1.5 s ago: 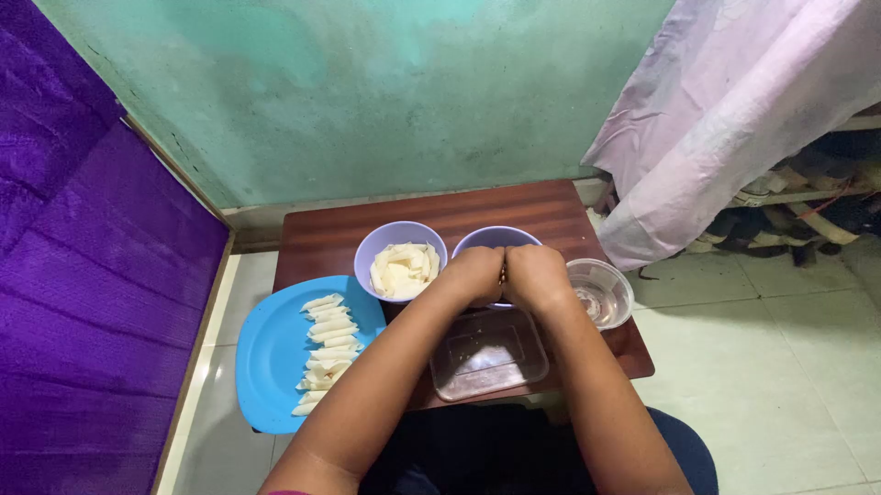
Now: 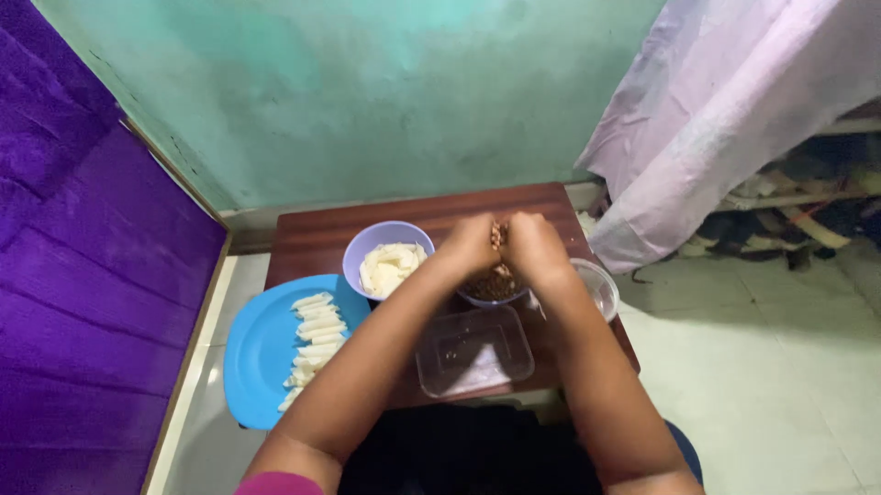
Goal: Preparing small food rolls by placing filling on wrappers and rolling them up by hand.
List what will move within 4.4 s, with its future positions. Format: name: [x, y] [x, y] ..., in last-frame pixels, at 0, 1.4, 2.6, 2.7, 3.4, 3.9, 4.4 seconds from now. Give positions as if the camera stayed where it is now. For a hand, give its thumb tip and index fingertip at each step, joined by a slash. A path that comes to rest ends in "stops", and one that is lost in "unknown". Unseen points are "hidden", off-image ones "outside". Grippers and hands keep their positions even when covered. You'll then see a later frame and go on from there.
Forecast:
thin white wrapper: hidden hidden hidden [384, 260] [477, 340] [527, 349] [532, 344]
handful of peanuts: [498, 237] [490, 267] hidden hidden hidden hidden hidden
left hand: [505, 249]/[497, 242] [475, 265]/[479, 258] [376, 271]/[381, 266] [371, 272]/[377, 266] [481, 349]/[481, 341] [535, 355]/[528, 353] [526, 354]/[516, 343]
right hand: [501, 242]/[507, 242] [505, 257]/[501, 253] [402, 259]/[409, 257] [398, 260]/[403, 257] [481, 338]/[483, 327] [544, 347]/[545, 339] [554, 344]/[550, 328]

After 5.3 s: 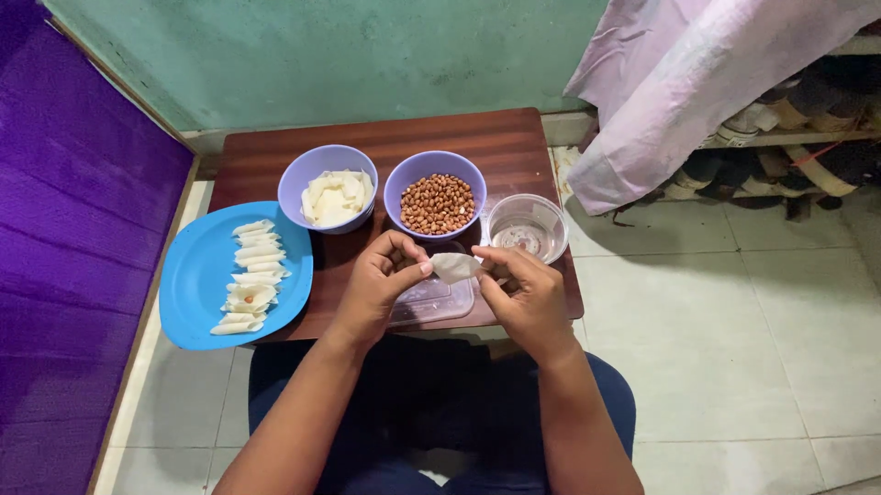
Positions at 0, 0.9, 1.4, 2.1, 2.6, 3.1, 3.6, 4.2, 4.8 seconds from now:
thin white wrapper: [454, 267] [453, 267] [459, 271] [457, 280] [455, 275] [446, 272] [446, 276] [431, 284] [437, 291]
left hand: [433, 266]/[415, 253] [435, 271]/[417, 259] [444, 287]/[427, 257] [447, 302]/[445, 277] [455, 297]/[447, 265] [453, 287]/[445, 261] [449, 290]/[444, 263] [438, 296]/[439, 272] [435, 301]/[436, 290]
right hand: [483, 271]/[473, 250] [476, 268]/[474, 270] [489, 271]/[486, 266] [477, 267]/[477, 267] [472, 269]/[472, 275] [465, 280]/[468, 265] [457, 282]/[461, 256] [442, 294]/[440, 274] [443, 291]/[440, 276]

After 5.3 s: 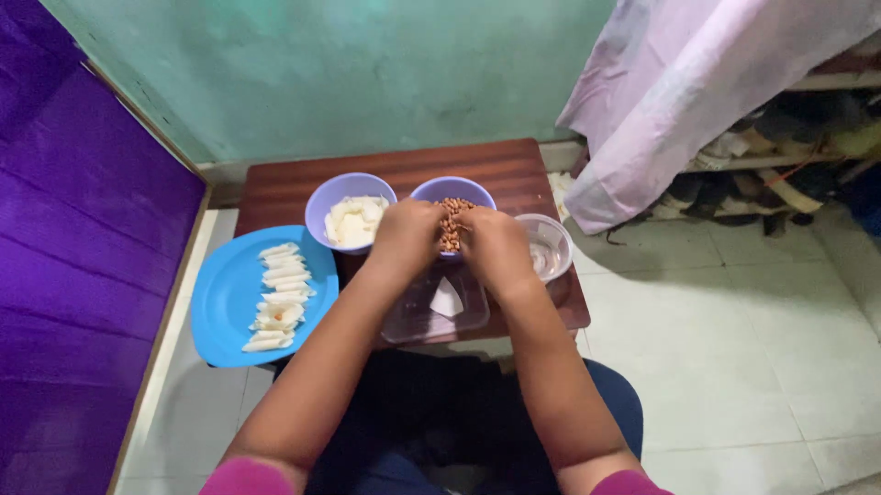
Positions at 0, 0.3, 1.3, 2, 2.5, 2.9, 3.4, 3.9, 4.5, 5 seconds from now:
left hand: [439, 218]/[440, 222] [439, 225]/[441, 234] [432, 269]/[437, 267] [425, 293]/[427, 284] [445, 288]/[443, 283] [441, 283]/[444, 276] [441, 280]/[445, 274] [442, 282]/[445, 274] stops
right hand: [463, 231]/[457, 224] [452, 226]/[454, 226] [444, 265]/[423, 270] [461, 303]/[459, 300] [451, 286]/[453, 279] stops

